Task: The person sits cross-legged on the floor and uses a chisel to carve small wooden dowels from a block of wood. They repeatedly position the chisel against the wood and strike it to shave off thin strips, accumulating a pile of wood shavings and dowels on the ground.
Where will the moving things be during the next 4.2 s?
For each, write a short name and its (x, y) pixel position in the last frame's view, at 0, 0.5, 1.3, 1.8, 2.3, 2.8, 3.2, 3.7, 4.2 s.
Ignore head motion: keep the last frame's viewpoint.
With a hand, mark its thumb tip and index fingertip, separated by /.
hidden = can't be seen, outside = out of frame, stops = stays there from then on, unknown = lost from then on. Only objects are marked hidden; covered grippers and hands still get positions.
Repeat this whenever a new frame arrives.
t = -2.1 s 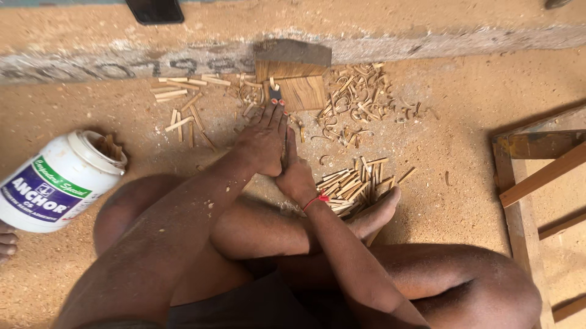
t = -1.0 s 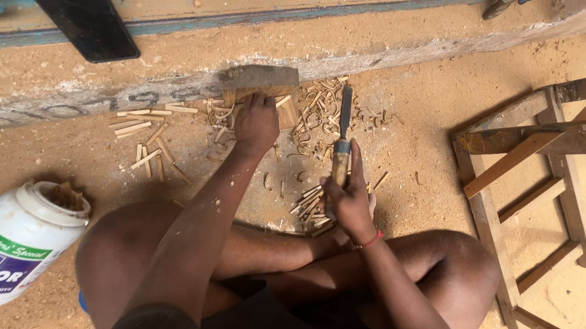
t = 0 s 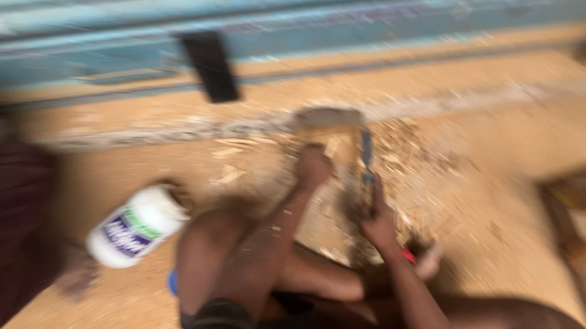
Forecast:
wood-handled chisel: (368, 177) (366, 169) (365, 179) (355, 190) (332, 207) (329, 206) (326, 196) (325, 181) (346, 200)
small wooden dowel: (330, 149) (320, 142) (326, 144) (318, 144) (319, 145) (321, 150) stops
left hand: (335, 155)/(329, 155) (323, 158)/(316, 150) (330, 152)/(315, 149) (323, 152)/(310, 150) (325, 152)/(313, 151) (317, 227)/(326, 187) (314, 219)/(324, 174) (322, 199)/(330, 157) (322, 206)/(331, 184)
right hand: (361, 203)/(380, 175) (362, 195)/(378, 166) (358, 203)/(378, 173) (350, 215)/(367, 183) (332, 233)/(342, 199) (329, 235)/(341, 199) (321, 221)/(337, 187) (320, 202)/(336, 169) (341, 223)/(358, 191)

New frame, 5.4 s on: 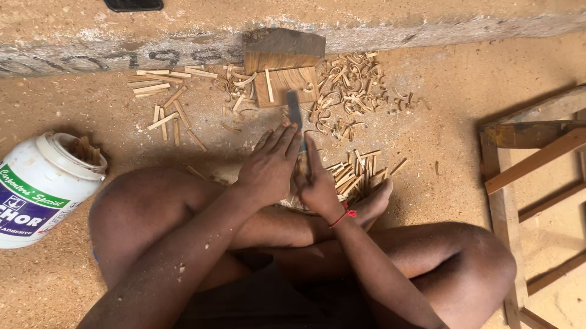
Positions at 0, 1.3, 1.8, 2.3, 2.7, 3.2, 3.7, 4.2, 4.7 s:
wood-handled chisel: (300, 143) (283, 121) (375, 127) (401, 131) (388, 143) (396, 144) (442, 135) (425, 134) (397, 137)
small wooden dowel: (269, 86) (269, 86) (272, 80) (333, 114) (358, 150) (362, 153) hidden hidden hidden
left hand: (288, 179)/(293, 132) (280, 133)/(279, 95) (276, 91)/(265, 85) (329, 127)/(330, 112) (344, 145)/(350, 132) (330, 154)/(330, 151) (338, 186)/(332, 178) (270, 113)/(271, 108) (153, 122)/(154, 120)
right hand: (297, 172)/(312, 134) (276, 153)/(296, 113) (367, 157)/(386, 117) (375, 165)/(406, 125) (356, 172)/(376, 148) (362, 172)/(383, 151) (405, 161)/(428, 142) (393, 160)/(411, 147) (372, 166)/(386, 151)

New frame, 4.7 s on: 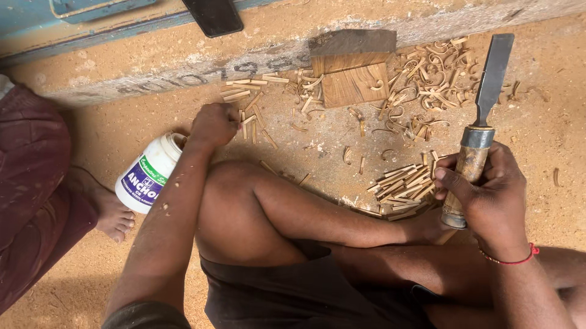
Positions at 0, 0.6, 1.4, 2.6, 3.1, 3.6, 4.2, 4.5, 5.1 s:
wood-handled chisel: (477, 137) (462, 138) (425, 147) (357, 151) (347, 121) (372, 142) (357, 137) (350, 119) (362, 151)
small wooden dowel: (247, 120) (267, 83) (340, 81) stops
left hand: (236, 124)/(237, 122) (266, 97)/(259, 95) (345, 86)/(337, 89) (350, 148)/(358, 121) (336, 152)/(348, 93) (355, 164)/(367, 122) (342, 167)/(355, 114) (339, 150)/(350, 93) (351, 161)/(361, 119)
right hand: (442, 170)/(461, 154) (431, 172)/(448, 152) (407, 183)/(417, 152) (356, 182)/(369, 143) (336, 162)/(360, 120) (369, 178)/(387, 138) (357, 177)/(368, 134) (333, 164)/(363, 122) (359, 184)/(374, 142)

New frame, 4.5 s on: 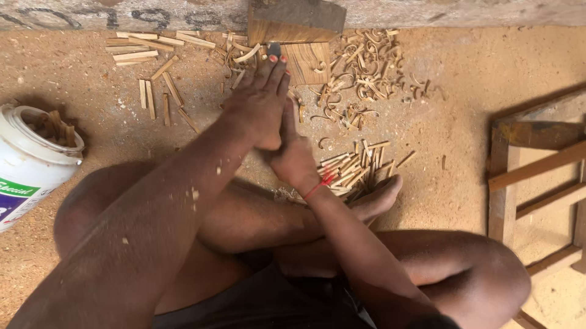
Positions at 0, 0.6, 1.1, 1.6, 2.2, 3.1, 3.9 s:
wood-handled chisel: (281, 101) (295, 138) (290, 136) (285, 115) (346, 100) (300, 135) (283, 132)
left hand: (270, 135)/(282, 70) (283, 148)/(295, 101) (275, 167)/(289, 107) (266, 152)/(285, 88) (267, 83)/(261, 70) (271, 64)/(262, 63) (267, 153)/(282, 94)
right hand: (260, 150)/(294, 104) (292, 173)/(308, 128) (287, 180)/(303, 129) (271, 159)/(298, 110) (321, 127)/(358, 99) (297, 168)/(313, 127) (277, 160)/(296, 117)

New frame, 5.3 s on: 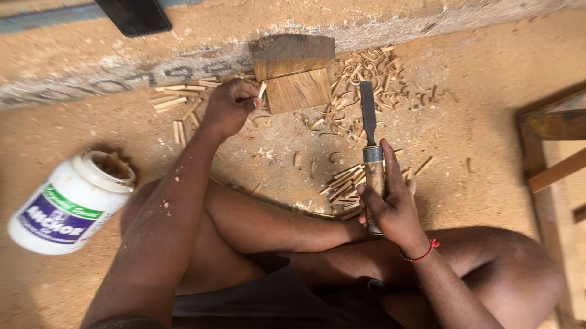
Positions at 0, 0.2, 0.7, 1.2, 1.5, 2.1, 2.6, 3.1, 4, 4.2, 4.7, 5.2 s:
wood-handled chisel: (373, 154) (372, 150) (375, 151) (363, 151) (361, 153) (356, 156) (349, 159) (347, 159) (307, 155) (304, 157) (300, 150) (292, 127)
small wooden dowel: (262, 90) (263, 97) (240, 87) stops
small wooden dowel: (182, 133) (182, 133) (182, 133) (182, 133) (182, 133) (190, 123) (197, 114) (252, 100) (280, 85) stops
left hand: (258, 100)/(256, 91) (259, 108)/(261, 87) (203, 85)/(206, 73) (152, 98)/(153, 99) (173, 120)/(155, 117) (170, 120)/(154, 116) (196, 118)/(192, 114) (251, 108)/(245, 104) (290, 92)/(281, 91) (291, 90)/(280, 89) (280, 172)/(295, 129) (284, 162)/(293, 99)
right hand: (360, 191)/(386, 141) (357, 186)/(385, 136) (361, 188)/(389, 138) (351, 190)/(374, 140) (349, 190)/(373, 140) (345, 193)/(368, 142) (341, 196)/(363, 146) (337, 198)/(361, 148) (308, 190)/(318, 149) (305, 191)/(314, 149) (304, 188)/(313, 143) (286, 161)/(302, 118)

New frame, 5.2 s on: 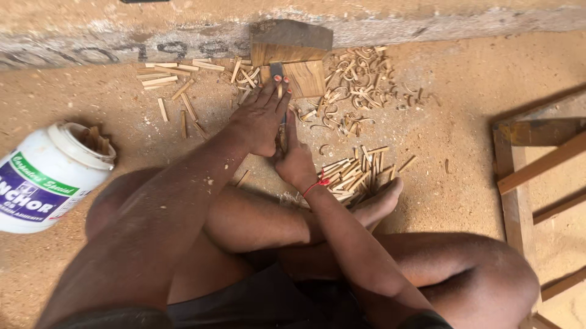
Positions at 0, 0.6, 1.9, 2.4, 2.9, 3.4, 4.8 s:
wood-handled chisel: (282, 118) (300, 142) (295, 145) (294, 147) (287, 123) (337, 110) (311, 132)
left hand: (273, 152)/(286, 89) (286, 152)/(299, 111) (283, 159)/(292, 115) (280, 179)/(290, 122) (275, 153)/(283, 96) (270, 108)/(264, 104) (275, 83)/(268, 80)
right hand: (274, 152)/(293, 109) (299, 179)/(312, 136) (297, 179)/(307, 134) (293, 189)/(309, 141) (279, 160)/(299, 113) (320, 140)/(354, 101) (305, 162)/(324, 121)

